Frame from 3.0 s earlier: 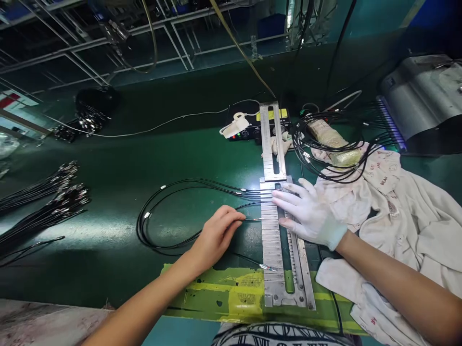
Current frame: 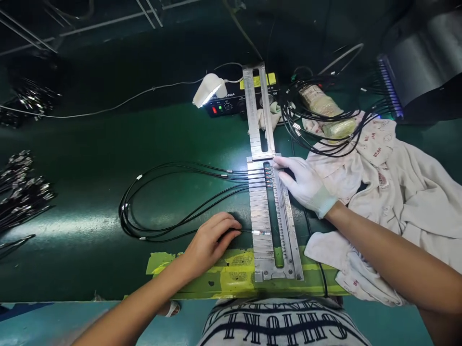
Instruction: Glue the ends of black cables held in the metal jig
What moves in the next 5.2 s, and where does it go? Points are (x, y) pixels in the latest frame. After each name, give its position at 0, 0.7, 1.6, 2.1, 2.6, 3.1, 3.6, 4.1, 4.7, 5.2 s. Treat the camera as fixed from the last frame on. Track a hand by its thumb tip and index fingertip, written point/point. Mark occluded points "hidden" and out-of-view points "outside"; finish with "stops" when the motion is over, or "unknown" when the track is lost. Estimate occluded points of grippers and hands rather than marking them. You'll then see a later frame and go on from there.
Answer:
red-handled scissors: hidden hidden hidden hidden outside (363, 209) (369, 206) (350, 216) (370, 211) (324, 203)
black cable with metal ends: (243, 230) (250, 213) (262, 208) hidden hidden hidden hidden hidden (263, 201) (263, 201)
left hand: (238, 231)/(243, 231) (239, 215)/(243, 211) (250, 211)/(259, 207) unknown
right hand: (281, 174)/(274, 162) (274, 215)/(283, 217) (385, 11)/(374, 15) (323, 71)/(331, 66) outside (387, 193)/(383, 203) (393, 199)/(362, 188) (364, 209)/(340, 201) (390, 209)/(352, 217) (313, 194)/(298, 199)

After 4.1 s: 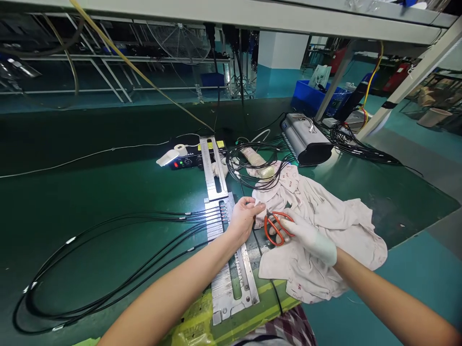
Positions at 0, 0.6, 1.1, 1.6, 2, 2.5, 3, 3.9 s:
red-handled scissors: (276, 227) (282, 218) (257, 220) (246, 226) (244, 224) (241, 223) (242, 223) (248, 220)
left hand: (268, 202)/(253, 201) (253, 272)/(258, 263) (212, 238)/(218, 225) stops
right hand: (278, 218)/(271, 218) (287, 213)/(276, 227) (249, 216)/(244, 224) (241, 228)/(235, 216) (241, 225)/(236, 215) (240, 218)/(237, 216) (240, 218)/(238, 214) (244, 219)/(240, 213)

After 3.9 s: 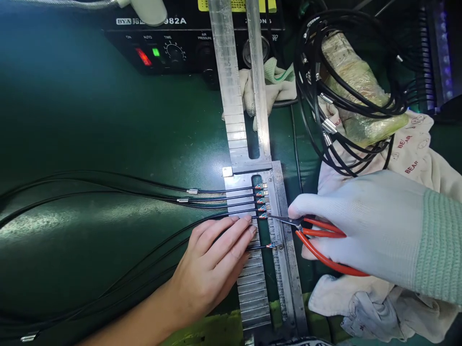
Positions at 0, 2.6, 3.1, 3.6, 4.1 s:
red-handled scissors: (318, 240) (303, 231) (300, 223) (300, 222) (297, 208)
right hand: (307, 232)/(296, 213) (303, 215)/(295, 210) (301, 209)/(299, 206) (301, 206)/(293, 203) (295, 193)/(297, 191)

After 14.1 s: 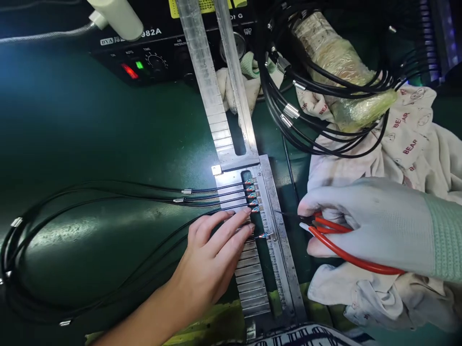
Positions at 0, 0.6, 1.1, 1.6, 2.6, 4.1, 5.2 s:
red-handled scissors: (332, 238) (332, 232) (304, 235) (295, 236) (285, 242) (309, 267) (293, 264)
left hand: (236, 242)/(253, 229) (245, 233)/(259, 222) (246, 243)/(255, 235) (245, 243)/(254, 234) (245, 242)/(254, 235) (235, 252)/(248, 242) (240, 254)/(251, 245)
right hand: (305, 242)/(304, 217) (310, 231)/(303, 211) (295, 228)/(290, 209) (291, 220)/(285, 206) (286, 224)/(285, 217) (296, 262)/(292, 235) (285, 257)/(279, 242)

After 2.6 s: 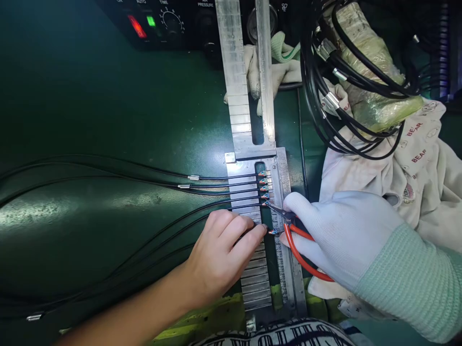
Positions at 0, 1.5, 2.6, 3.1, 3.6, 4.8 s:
red-handled scissors: (297, 238) (322, 263) (303, 260) (365, 196) (376, 191) (376, 191)
black cable with metal ends: (265, 232) (258, 232) (259, 235) (259, 228) (245, 227) (248, 212)
left hand: (254, 236)/(265, 229) (247, 246)/(266, 236) (251, 248)/(266, 239) (251, 242)/(265, 233) (229, 244)/(244, 236) (227, 230)/(252, 220)
right hand: (298, 220)/(298, 213) (307, 258)/(305, 231) (295, 252)/(290, 238) (365, 199)/(353, 174) (330, 238)/(317, 216) (304, 202)/(294, 195)

